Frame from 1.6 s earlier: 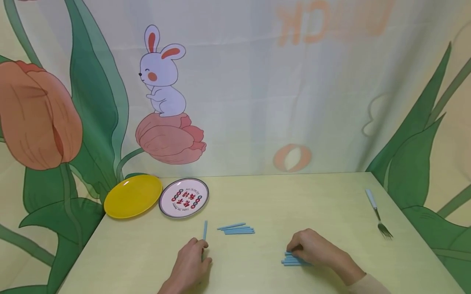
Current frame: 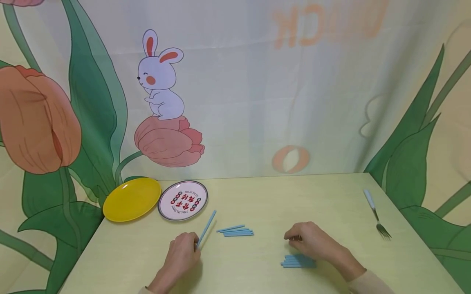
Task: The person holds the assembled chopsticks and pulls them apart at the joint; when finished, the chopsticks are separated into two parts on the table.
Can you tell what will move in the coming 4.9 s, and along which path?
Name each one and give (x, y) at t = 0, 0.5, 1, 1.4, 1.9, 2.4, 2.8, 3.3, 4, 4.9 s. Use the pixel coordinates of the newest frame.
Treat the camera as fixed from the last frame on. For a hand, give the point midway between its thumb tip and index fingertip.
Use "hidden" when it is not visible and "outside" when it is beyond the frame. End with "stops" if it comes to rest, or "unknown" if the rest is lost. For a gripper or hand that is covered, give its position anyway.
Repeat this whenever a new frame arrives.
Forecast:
light blue chopstick half: (199, 244) (201, 227) (211, 214) (219, 207) (231, 203) (241, 204) (244, 207) (236, 209) (226, 211) (233, 218)
light blue chopstick half: (210, 220) (217, 207) (230, 200) (238, 197) (252, 197) (260, 201) (259, 205) (270, 209) (287, 215) (287, 234)
left hand: (201, 238) (203, 222) (210, 210) (217, 203) (228, 199) (238, 199) (242, 202) unknown
right hand: (283, 233) (280, 222) (275, 212) (270, 206) (262, 201) stops

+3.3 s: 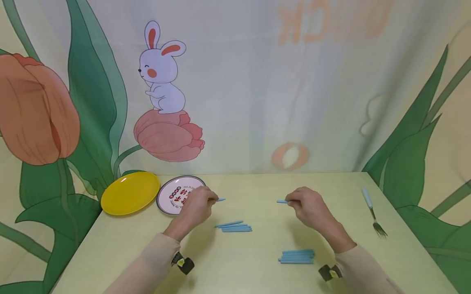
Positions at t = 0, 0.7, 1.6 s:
light blue chopstick half: (236, 204) (226, 207) (232, 215)
light blue chopstick half: (269, 206) (285, 212) (285, 231)

